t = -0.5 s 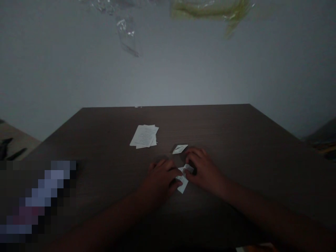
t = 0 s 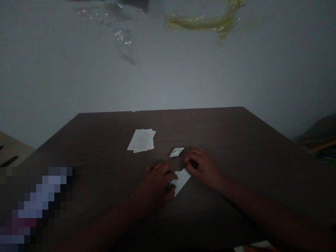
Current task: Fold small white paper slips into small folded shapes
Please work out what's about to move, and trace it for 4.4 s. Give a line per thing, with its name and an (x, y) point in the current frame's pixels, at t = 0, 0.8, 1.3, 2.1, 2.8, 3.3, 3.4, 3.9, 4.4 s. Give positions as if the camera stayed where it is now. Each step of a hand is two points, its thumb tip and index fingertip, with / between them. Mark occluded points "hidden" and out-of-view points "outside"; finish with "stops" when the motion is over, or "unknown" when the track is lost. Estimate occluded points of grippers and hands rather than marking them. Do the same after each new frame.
right hand: (187, 165)/(185, 165) (179, 181)/(179, 184) (179, 182)/(177, 182) (177, 191)/(175, 182) (181, 179)/(180, 168) (184, 174)/(183, 166) (186, 170)/(185, 163) (186, 167)/(188, 161) (185, 167)/(182, 163)

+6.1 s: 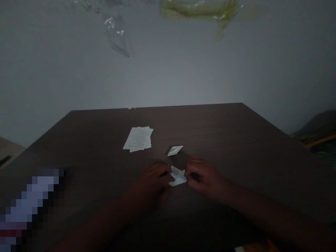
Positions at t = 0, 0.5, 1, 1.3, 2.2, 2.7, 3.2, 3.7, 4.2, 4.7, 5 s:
small white paper slip: (178, 177) (177, 179) (174, 177) (172, 174) stops
left hand: (165, 188)/(175, 184) (165, 186)/(175, 183) (165, 180)/(168, 182) (165, 177)/(168, 180) (163, 179)/(168, 174) (163, 178)/(168, 176) (163, 177)/(168, 176) (163, 184)/(168, 176) stops
right hand: (187, 178)/(189, 183) (177, 193)/(172, 183) (179, 177)/(182, 182) (179, 181)/(174, 184) (175, 208)/(164, 189) (176, 208)/(164, 191) (177, 205)/(164, 191) (179, 194)/(166, 185) (177, 185)/(172, 177) (182, 172)/(178, 167) (181, 173)/(173, 165)

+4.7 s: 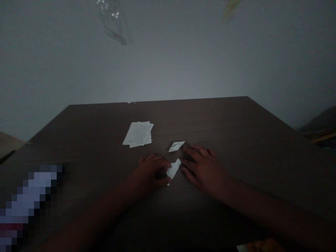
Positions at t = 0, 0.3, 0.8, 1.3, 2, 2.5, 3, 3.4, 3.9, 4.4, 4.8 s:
small white paper slip: (173, 170) (173, 170) (175, 172) (177, 173) (177, 174) (177, 174) (177, 176) (177, 178) stops
left hand: (165, 180)/(170, 171) (165, 179)/(170, 171) (169, 182)/(174, 174) (173, 183)/(175, 176) (172, 186)/(177, 178) (173, 186)/(177, 178) (174, 188)/(178, 178) (170, 188)/(178, 177) stops
right hand: (184, 168)/(180, 163) (182, 168)/(174, 161) (181, 173)/(177, 165) (184, 161)/(184, 155) (185, 159)/(185, 152) (182, 170)/(181, 163) (180, 179)/(179, 170) (179, 189)/(177, 175) (179, 186)/(178, 170) (180, 192)/(176, 174) (181, 171)/(182, 159)

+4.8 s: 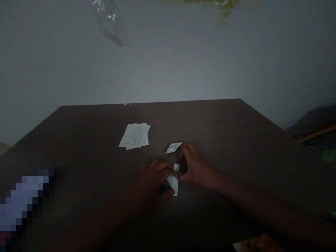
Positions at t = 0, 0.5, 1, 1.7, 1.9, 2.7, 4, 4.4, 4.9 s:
small white paper slip: (174, 181) (174, 180) (174, 180) (173, 180) (173, 180) (173, 180) (173, 171) stops
left hand: (166, 192)/(176, 179) (165, 191)/(176, 178) (166, 191)/(176, 180) (167, 190)/(175, 178) (167, 191)/(176, 179) (166, 191)/(175, 179) (164, 181)/(172, 169) (163, 176)/(169, 175) (165, 179)/(166, 177)
right hand: (178, 173)/(179, 161) (179, 171)/(180, 160) (178, 175)/(178, 164) (177, 191)/(174, 178) (177, 191)/(174, 177) (176, 179)/(177, 167) (179, 177)/(180, 175) (178, 173)/(178, 175) (177, 172)/(178, 176)

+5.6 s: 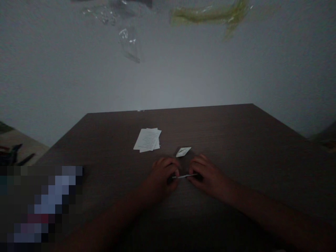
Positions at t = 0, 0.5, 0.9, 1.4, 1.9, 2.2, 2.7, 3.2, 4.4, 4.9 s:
small white paper slip: (184, 176) (182, 173) (181, 174) (181, 174) (182, 173) (182, 172) (180, 167) stops
left hand: (172, 179)/(177, 179) (172, 177)/(175, 177) (170, 176)/(175, 178) (171, 175)/(174, 176) (173, 175)/(178, 177) (173, 172)/(181, 174) (167, 168)/(175, 170) (167, 168)/(174, 171) (168, 169)/(174, 171) (168, 170)/(174, 171)
right hand: (189, 175)/(189, 177) (187, 176)/(187, 178) (185, 177)/(183, 178) (184, 178)/(179, 178) (185, 175)/(181, 177) (185, 175)/(180, 176) (189, 167)/(187, 168) (188, 167)/(187, 168) (186, 168)/(187, 173) (185, 169)/(187, 172)

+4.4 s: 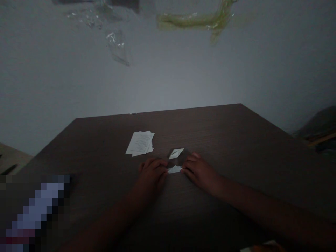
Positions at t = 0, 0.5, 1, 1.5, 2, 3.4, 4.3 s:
small white paper slip: (175, 169) (175, 169) (174, 170) (173, 169) (175, 169) (172, 175) (173, 177)
left hand: (163, 172)/(168, 174) (163, 173)/(169, 174) (162, 173)/(168, 174) (161, 171)/(166, 175) (161, 174)/(172, 171) (160, 183)/(173, 178) (164, 183)/(175, 174)

